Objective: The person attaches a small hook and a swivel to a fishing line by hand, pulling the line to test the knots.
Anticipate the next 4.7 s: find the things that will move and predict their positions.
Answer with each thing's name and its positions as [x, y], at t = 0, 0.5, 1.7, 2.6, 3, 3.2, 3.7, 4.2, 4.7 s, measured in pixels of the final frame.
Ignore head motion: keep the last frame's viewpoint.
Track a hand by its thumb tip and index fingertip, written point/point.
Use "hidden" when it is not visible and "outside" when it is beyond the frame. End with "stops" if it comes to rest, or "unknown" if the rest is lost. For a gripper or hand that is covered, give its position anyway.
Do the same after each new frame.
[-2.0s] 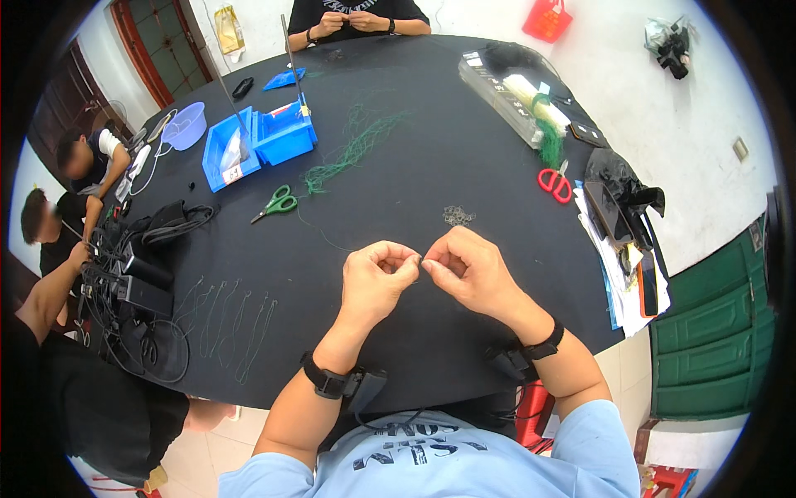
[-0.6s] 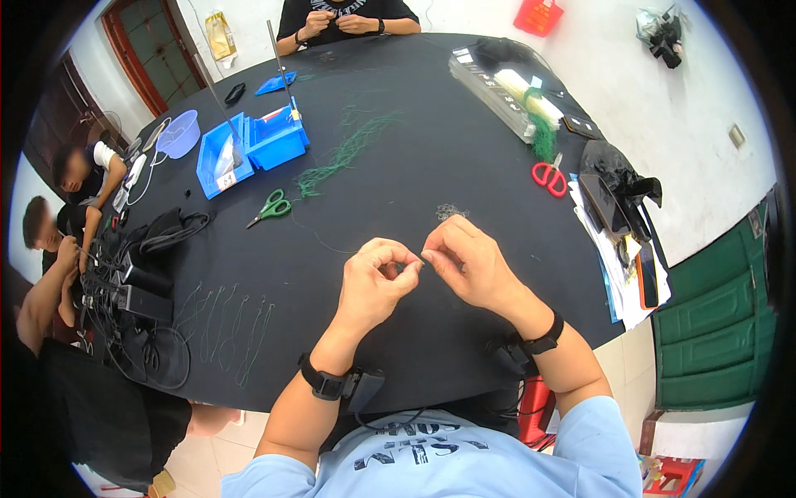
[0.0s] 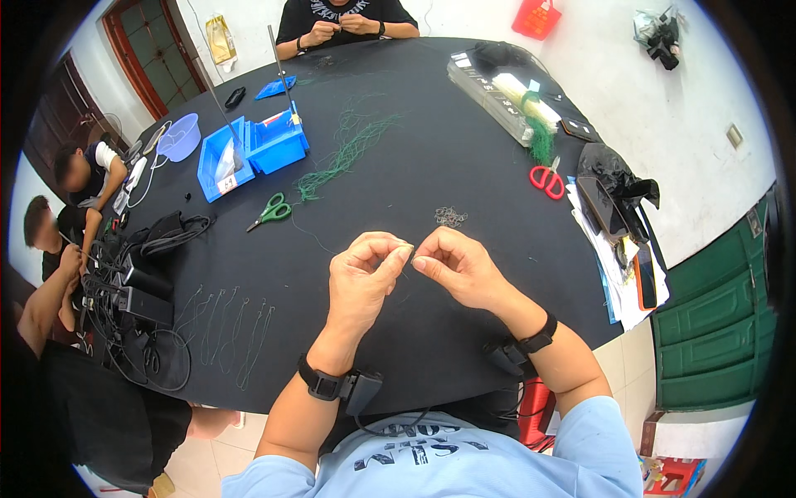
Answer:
green fishing line with hook and swivel: [412, 256] [427, 260] [427, 259] [411, 262] [427, 264] [419, 257] [409, 245] [415, 248] [419, 249]
left hand: [403, 251]/[405, 250] [422, 267]/[422, 266] [420, 263]/[420, 262] [402, 254]/[400, 252] [418, 267]/[416, 267] [409, 259]/[407, 259] [400, 242]/[397, 240] [411, 247]/[410, 249] [415, 249]/[417, 252]
right hand: [418, 264]/[422, 264] [435, 252]/[437, 247] [433, 250]/[438, 246] [416, 271]/[423, 268] [434, 250]/[440, 248] [425, 258]/[430, 256] [417, 256]/[416, 245] [420, 249]/[422, 246] [423, 251]/[427, 250]

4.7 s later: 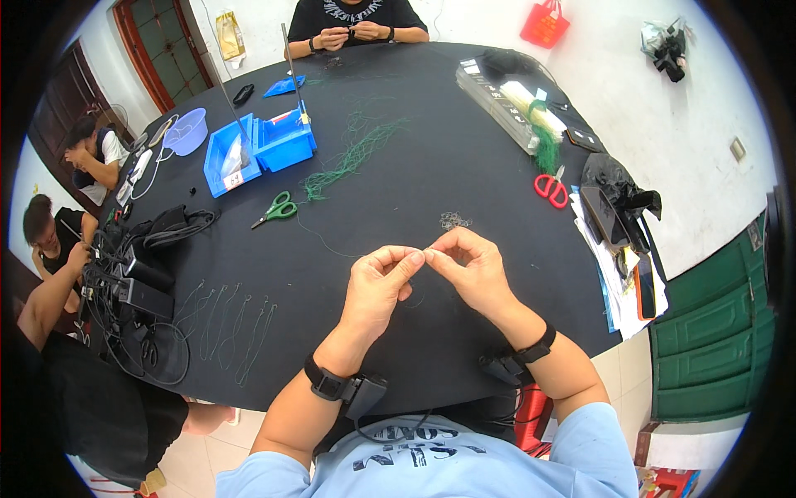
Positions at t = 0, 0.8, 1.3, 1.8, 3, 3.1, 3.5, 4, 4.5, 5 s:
green fishing line with hook and swivel: [424, 253] [477, 227] [474, 220] [448, 234] [440, 289] [435, 288] [428, 281] [371, 321] [234, 352] [246, 356]
left hand: [421, 252]/[422, 255] [411, 253]/[413, 254] [393, 240]/[401, 238] [366, 240]/[366, 246] [431, 282]/[432, 276] [429, 283]/[430, 277] [428, 274]/[424, 268] [405, 283]/[391, 264] [290, 311]/[306, 283] [262, 370]/[263, 364]
right hand: [428, 255]/[432, 253] [597, 176]/[596, 180] [604, 180]/[604, 184] [552, 183]/[549, 188] [435, 287]/[434, 290] [434, 287]/[433, 290] [435, 271]/[432, 272] [412, 283]/[415, 286] [297, 298]/[303, 297] [285, 303]/[287, 304]

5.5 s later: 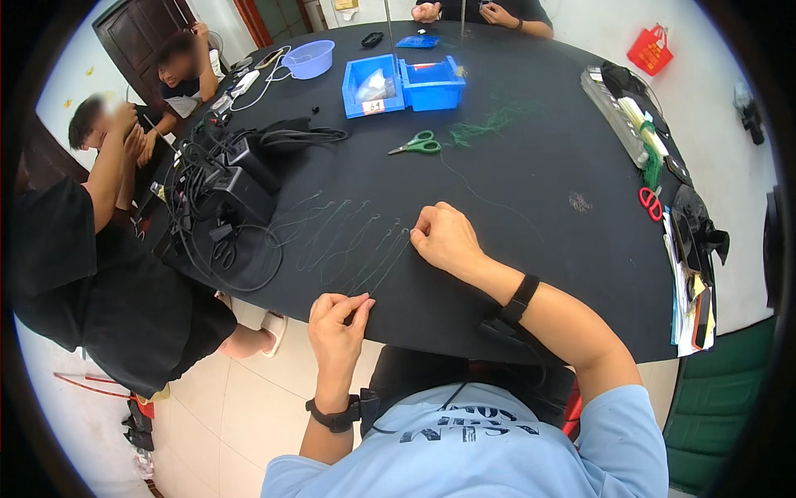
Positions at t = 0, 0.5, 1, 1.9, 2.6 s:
dark smartphone: [685, 240] [685, 240] [685, 240] [684, 241] [704, 235]
left hand: [369, 303]/[362, 294] [360, 323]/[346, 306] [398, 293]/[387, 265] [522, 290]/[529, 266] [562, 286]/[551, 228]
right hand: [417, 229]/[424, 230] [425, 230]/[428, 232] [491, 205]/[496, 204] [700, 254]/[697, 258] [711, 265]/[724, 251]

